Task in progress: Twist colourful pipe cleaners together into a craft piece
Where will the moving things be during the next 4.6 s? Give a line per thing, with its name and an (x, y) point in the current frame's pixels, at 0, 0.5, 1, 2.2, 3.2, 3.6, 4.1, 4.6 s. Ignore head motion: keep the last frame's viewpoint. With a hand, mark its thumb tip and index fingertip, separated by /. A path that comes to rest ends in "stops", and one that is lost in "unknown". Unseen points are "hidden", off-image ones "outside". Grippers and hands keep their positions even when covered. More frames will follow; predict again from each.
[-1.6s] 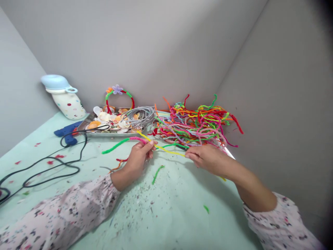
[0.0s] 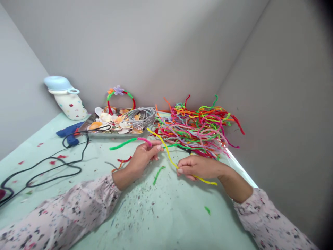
yellow pipe cleaner: (174, 165) (171, 169) (171, 161) (176, 152) (178, 150) (182, 151) (185, 153) (184, 200)
pink and green wrapped headband: (140, 139) (142, 139) (136, 138) (131, 137) (128, 138) (128, 138) (127, 138) (148, 144)
left hand: (163, 147)/(163, 143) (164, 148)/(162, 145) (160, 144)/(161, 143) (156, 139)/(154, 142) (152, 138)/(149, 140) (150, 137)/(148, 140) (153, 135)/(151, 138) (171, 152)/(168, 161)
right hand: (179, 172)/(187, 178) (176, 175)/(182, 181) (179, 171)/(180, 174) (202, 164)/(206, 171) (212, 165)/(214, 172) (214, 163)/(221, 171) (209, 142)/(203, 137) (175, 162)/(168, 156)

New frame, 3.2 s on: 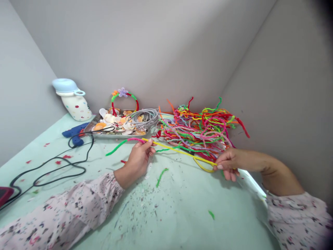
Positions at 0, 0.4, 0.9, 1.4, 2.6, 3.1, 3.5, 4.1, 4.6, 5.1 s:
yellow pipe cleaner: (181, 152) (186, 152) (189, 155) (188, 203) (205, 157) (207, 158) (206, 158) (210, 165) (216, 183) (214, 190)
pink and green wrapped headband: (132, 139) (131, 139) (131, 139) (152, 145) (173, 146) (179, 147) (177, 147) (173, 143) stops
left hand: (155, 140)/(152, 141) (154, 138)/(152, 142) (156, 137)/(155, 139) (174, 154)/(172, 163) (178, 168)/(182, 175) (173, 163)/(174, 160) (171, 160)/(171, 152) (170, 158)/(173, 158) (169, 157)/(172, 152) (168, 156)/(171, 152)
right hand: (216, 168)/(218, 175) (218, 166)/(225, 174) (214, 144)/(207, 139) (178, 164)/(171, 158) (179, 160)/(175, 158) (178, 156)/(175, 156) (178, 155)/(175, 156) (177, 156)/(174, 156) (177, 159)/(173, 157) (178, 162)/(172, 159)

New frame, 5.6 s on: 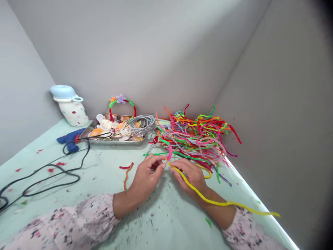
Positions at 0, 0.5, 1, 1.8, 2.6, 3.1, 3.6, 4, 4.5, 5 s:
yellow pipe cleaner: (209, 201) (211, 205) (207, 210) (207, 211) (207, 214) (207, 214) (200, 215) stops
left hand: (164, 163)/(168, 158) (164, 164)/(168, 159) (165, 166)/(167, 161) (166, 166)/(171, 167) (165, 166)/(169, 163) (165, 165)/(170, 163) (165, 165)/(170, 162) (165, 166)/(169, 164) (165, 165)/(171, 162) (165, 166)/(169, 166)

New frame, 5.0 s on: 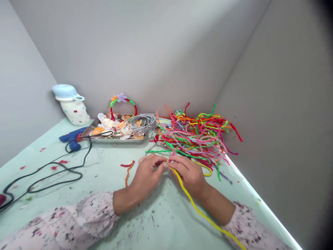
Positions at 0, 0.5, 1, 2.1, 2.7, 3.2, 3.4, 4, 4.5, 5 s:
yellow pipe cleaner: (199, 212) (195, 212) (196, 211) (219, 204) (212, 205) (214, 206) (209, 208) (215, 205) (217, 203) (228, 201)

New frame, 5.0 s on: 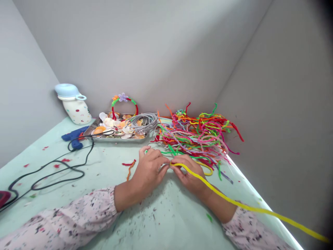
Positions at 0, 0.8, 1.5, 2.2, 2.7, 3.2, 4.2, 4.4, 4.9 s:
yellow pipe cleaner: (229, 200) (235, 191) (190, 204) (186, 207) (182, 209) (182, 209) (181, 210) (187, 208) (188, 209)

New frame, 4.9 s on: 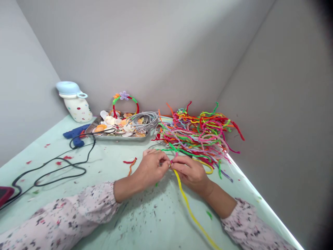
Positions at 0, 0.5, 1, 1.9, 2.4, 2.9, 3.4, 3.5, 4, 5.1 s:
yellow pipe cleaner: (188, 206) (186, 206) (186, 207) (187, 207) (188, 208) (220, 200) (234, 167) (231, 148) (188, 125) (169, 134)
right hand: (176, 168)/(170, 167) (176, 168)/(170, 167) (175, 169)/(169, 168) (175, 169)/(169, 168) (175, 169)/(169, 170) (176, 164)/(172, 159) (173, 166)/(172, 166) (172, 166)/(173, 168) (173, 162)/(174, 167) (174, 163)/(175, 161)

